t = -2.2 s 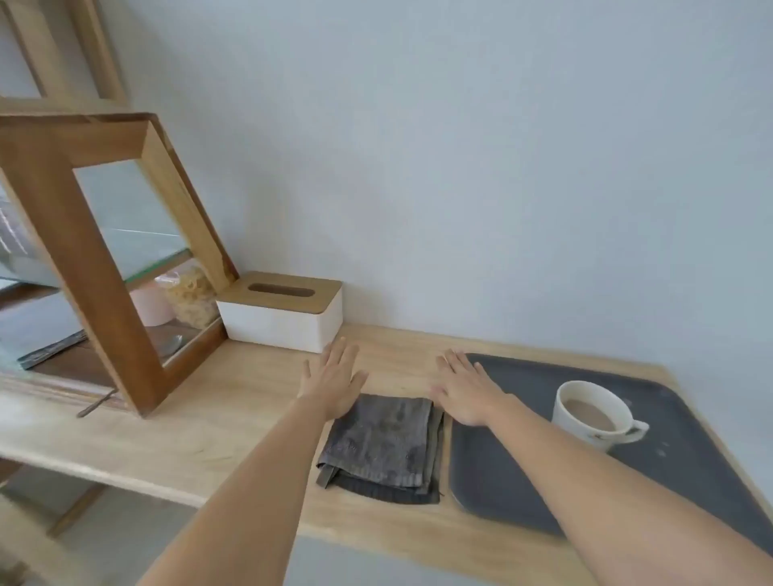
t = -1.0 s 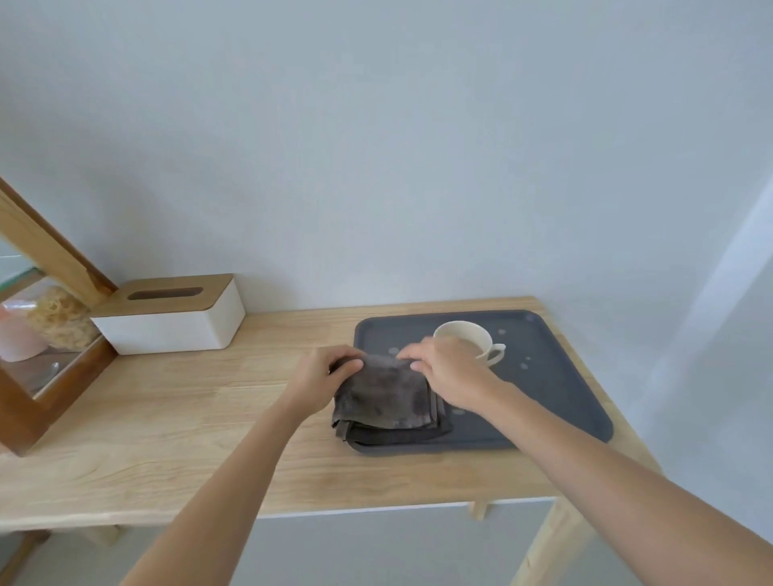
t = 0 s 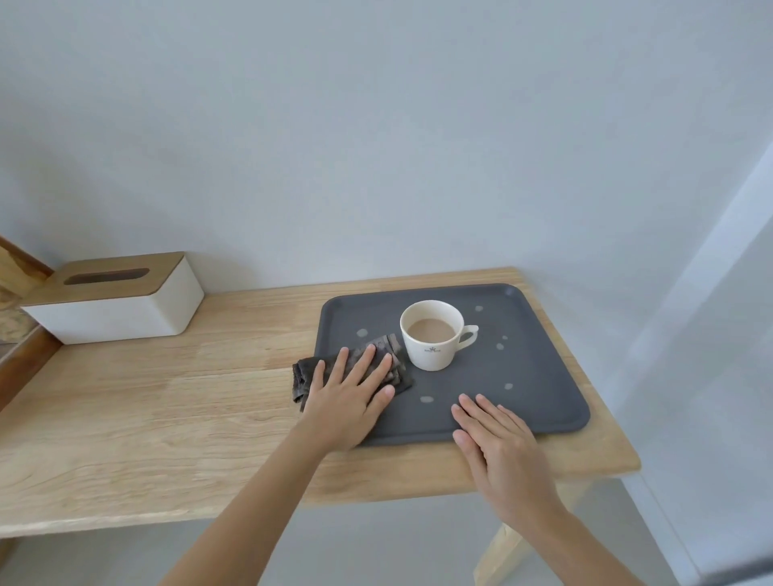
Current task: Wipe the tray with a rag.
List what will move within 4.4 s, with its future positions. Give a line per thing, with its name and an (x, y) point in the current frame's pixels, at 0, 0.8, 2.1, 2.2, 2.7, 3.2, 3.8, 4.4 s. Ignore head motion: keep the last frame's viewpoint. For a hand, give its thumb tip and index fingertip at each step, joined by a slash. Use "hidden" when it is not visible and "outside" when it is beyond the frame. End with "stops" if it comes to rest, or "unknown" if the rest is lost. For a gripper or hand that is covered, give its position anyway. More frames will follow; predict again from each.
dark gray rag: (353, 375) (350, 347) (354, 415) (354, 415) (354, 415) (354, 415) (434, 399) (462, 362)
white cup of coffee: (431, 336) (431, 336) (423, 323) (410, 311) (357, 298) stops
left hand: (390, 387)/(387, 353) (361, 353)/(379, 332) (426, 350)/(412, 303) (413, 337)/(398, 293) (361, 322)/(348, 284) (326, 312)/(302, 284) (344, 368)/(331, 336) (379, 368)/(333, 338)
right hand: (461, 427)/(453, 413) (460, 424)/(451, 416) (436, 349)/(439, 318) (422, 335)/(426, 306) (369, 319)/(371, 294) (332, 360)/(335, 344) (452, 409)/(439, 388) (444, 358)/(431, 331)

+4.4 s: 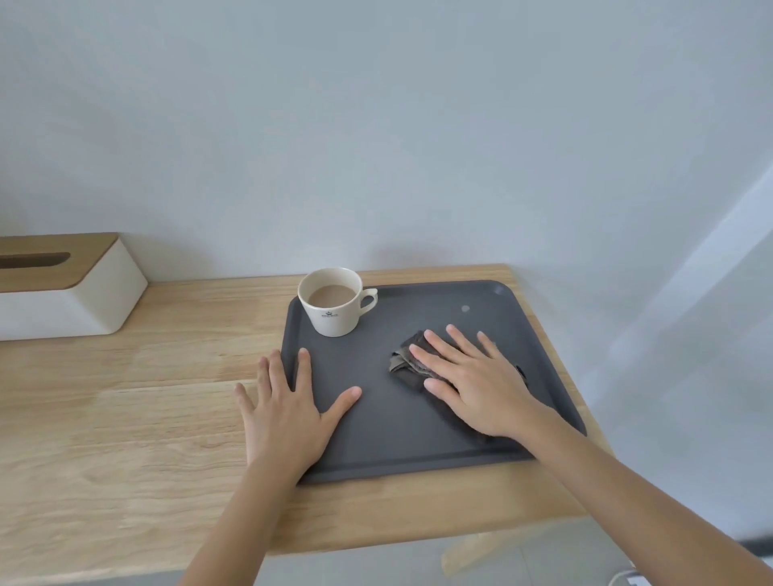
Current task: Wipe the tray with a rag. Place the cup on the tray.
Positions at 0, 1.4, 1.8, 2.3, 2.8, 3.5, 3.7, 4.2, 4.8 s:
dark gray rag: (447, 377) (486, 319) (443, 349) (439, 397) (455, 387) (152, 417) (170, 454) stops
white cup of coffee: (331, 302) (331, 302) (331, 302) (331, 302) (331, 302) (331, 302) (331, 302) (331, 302) (354, 303)
left hand: (353, 386)/(300, 346) (345, 382)/(297, 347) (345, 380)/(296, 346) (344, 374)/(324, 341) (422, 344)/(428, 337) (120, 318)/(126, 324) (154, 392)/(125, 351) (260, 348)/(234, 304) (357, 326)/(338, 282)
right hand: (428, 376)/(414, 342) (459, 306)/(476, 282) (415, 349)/(401, 318) (454, 399)/(452, 356) (477, 343)/(482, 340) (232, 332)/(229, 328) (215, 393)/(230, 350) (336, 304)/(340, 270) (375, 325)/(373, 291)

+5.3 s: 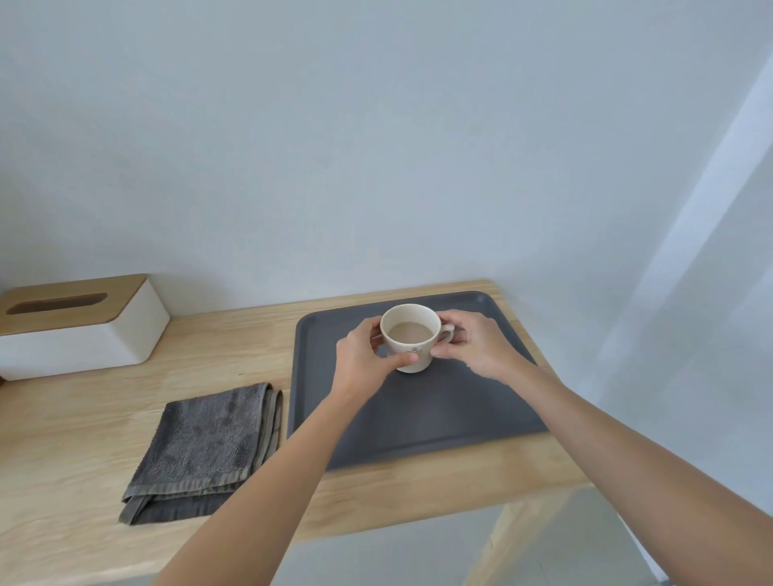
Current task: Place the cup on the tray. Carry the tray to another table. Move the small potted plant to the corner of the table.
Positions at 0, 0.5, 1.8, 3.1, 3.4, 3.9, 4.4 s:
white cup of coffee: (411, 336) (410, 340) (702, 388) outside outside outside outside
gray plastic tray: (413, 375) (413, 375) (687, 447) outside outside outside outside
left hand: (418, 357)/(392, 322) (368, 361)/(335, 333) (565, 369)/(535, 352) outside outside outside outside
right hand: (431, 356)/(425, 322) (482, 356)/(487, 325) outside unknown

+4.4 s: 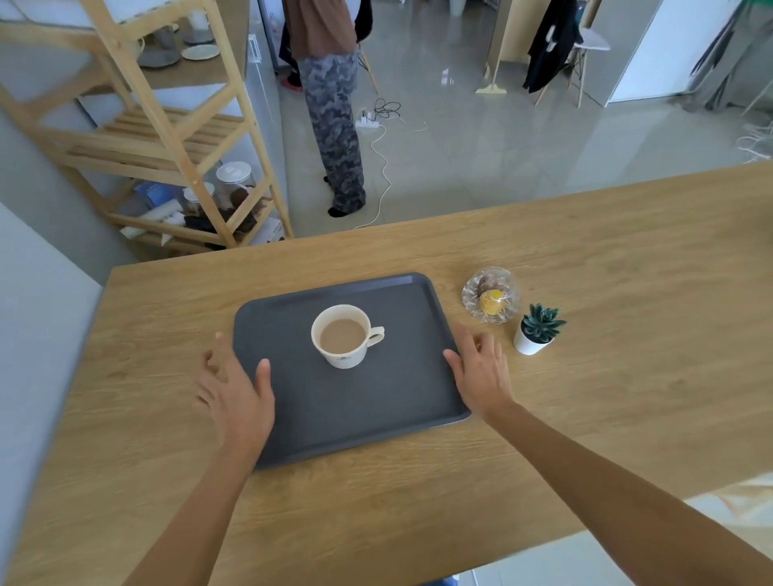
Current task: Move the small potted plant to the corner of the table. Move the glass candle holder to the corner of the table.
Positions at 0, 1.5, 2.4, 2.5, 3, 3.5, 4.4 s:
small succulent in white pot: (536, 330) (222, 249) (124, 265) stops
glass candle holder with yellow candle: (490, 296) (490, 296) (490, 296) (490, 296) (490, 296) (488, 303) (373, 228)
left hand: (264, 362)/(222, 339) (181, 234)/(185, 221) (78, 253)/(69, 259) (92, 247)/(70, 261) (409, 208)/(393, 186) (494, 280)/(479, 266) (361, 205)/(350, 187)
right hand: (451, 350)/(462, 332) (214, 239)/(208, 210) (122, 242)/(123, 219) (144, 225)/(147, 201) (436, 203)/(438, 186) (513, 285)/(512, 271) (381, 206)/(382, 185)

